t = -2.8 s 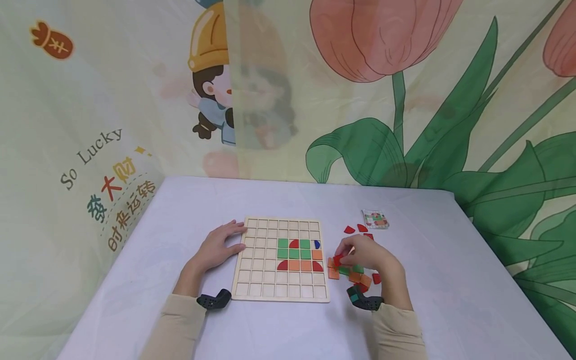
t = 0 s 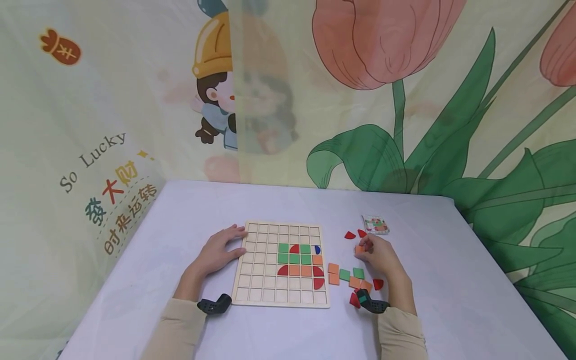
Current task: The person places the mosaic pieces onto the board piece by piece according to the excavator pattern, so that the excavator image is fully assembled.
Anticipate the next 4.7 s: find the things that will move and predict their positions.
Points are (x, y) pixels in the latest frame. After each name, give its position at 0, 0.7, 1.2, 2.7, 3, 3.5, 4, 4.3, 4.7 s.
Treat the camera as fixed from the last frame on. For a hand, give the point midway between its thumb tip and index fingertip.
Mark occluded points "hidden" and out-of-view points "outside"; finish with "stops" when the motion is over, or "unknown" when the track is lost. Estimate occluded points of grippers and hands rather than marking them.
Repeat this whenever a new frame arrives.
orange square tile: (359, 249) (312, 268) (306, 281) stops
orange square tile: (334, 279) (334, 279) hidden (333, 276) (333, 269) (332, 266) (333, 262) (329, 260) (300, 277)
right hand: (356, 252) (313, 266) (305, 280) (329, 276) (328, 267) (329, 263) (333, 259) (324, 259) (298, 273)

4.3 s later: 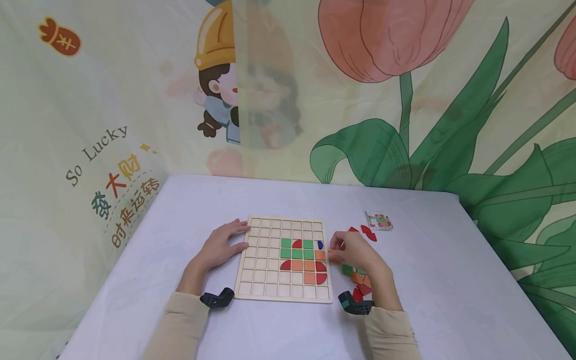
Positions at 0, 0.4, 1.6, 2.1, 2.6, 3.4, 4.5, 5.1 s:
orange square tile: (332, 256) (303, 273) (297, 277) stops
red quarter-circle tile: (372, 237) (372, 237) (372, 237) (372, 237) (367, 243) (353, 246) (312, 250) (285, 272)
right hand: (327, 255) (301, 268) (328, 243) (369, 238) (364, 247) (348, 249) (309, 252) (284, 273)

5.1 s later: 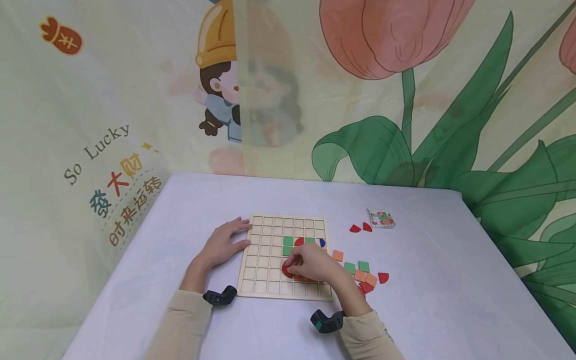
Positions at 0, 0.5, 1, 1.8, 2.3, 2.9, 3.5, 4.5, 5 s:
orange square tile: (337, 256) (337, 256) (337, 256) (337, 256) (338, 255) (336, 237) (286, 237) (277, 240) (276, 240)
right hand: (286, 271) (284, 274) (285, 274) (324, 248) (337, 258) (332, 241) (286, 241) (278, 243) (275, 245)

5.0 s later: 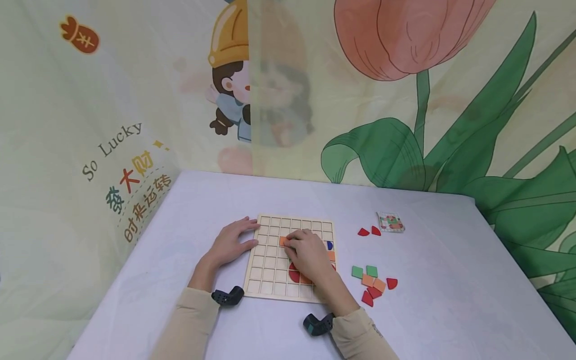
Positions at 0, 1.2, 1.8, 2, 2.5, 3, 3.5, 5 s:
red quarter-circle tile: (363, 232) hidden hidden (359, 240) (357, 240) (318, 237) (308, 239) (305, 238)
right hand: (283, 246) (331, 233) (353, 242) (353, 243) (353, 242) (317, 235) (308, 239) (304, 249)

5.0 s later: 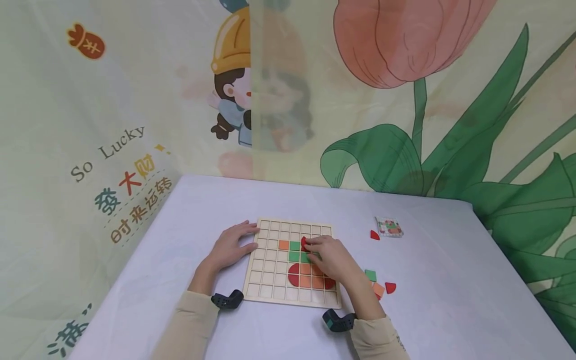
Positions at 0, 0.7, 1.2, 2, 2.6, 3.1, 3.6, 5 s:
right hand: (303, 252) (301, 250) (300, 247) (297, 242) (296, 243) (294, 244) (311, 233) (358, 259)

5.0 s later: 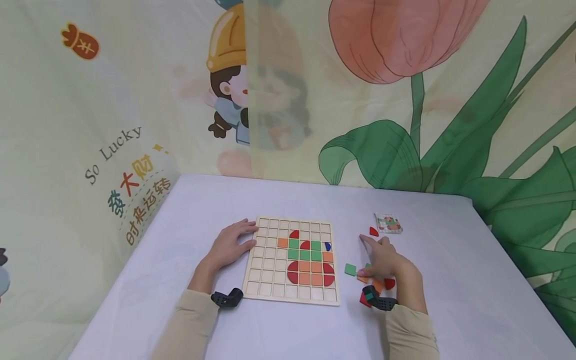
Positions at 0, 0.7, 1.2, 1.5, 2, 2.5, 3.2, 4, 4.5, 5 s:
orange square tile: (364, 278) (353, 244) (343, 238) (328, 229) (307, 234) stops
right hand: (357, 256) (349, 246) (342, 238) (328, 229) (306, 232) (304, 234) (305, 234) (337, 230) (392, 242) (392, 249)

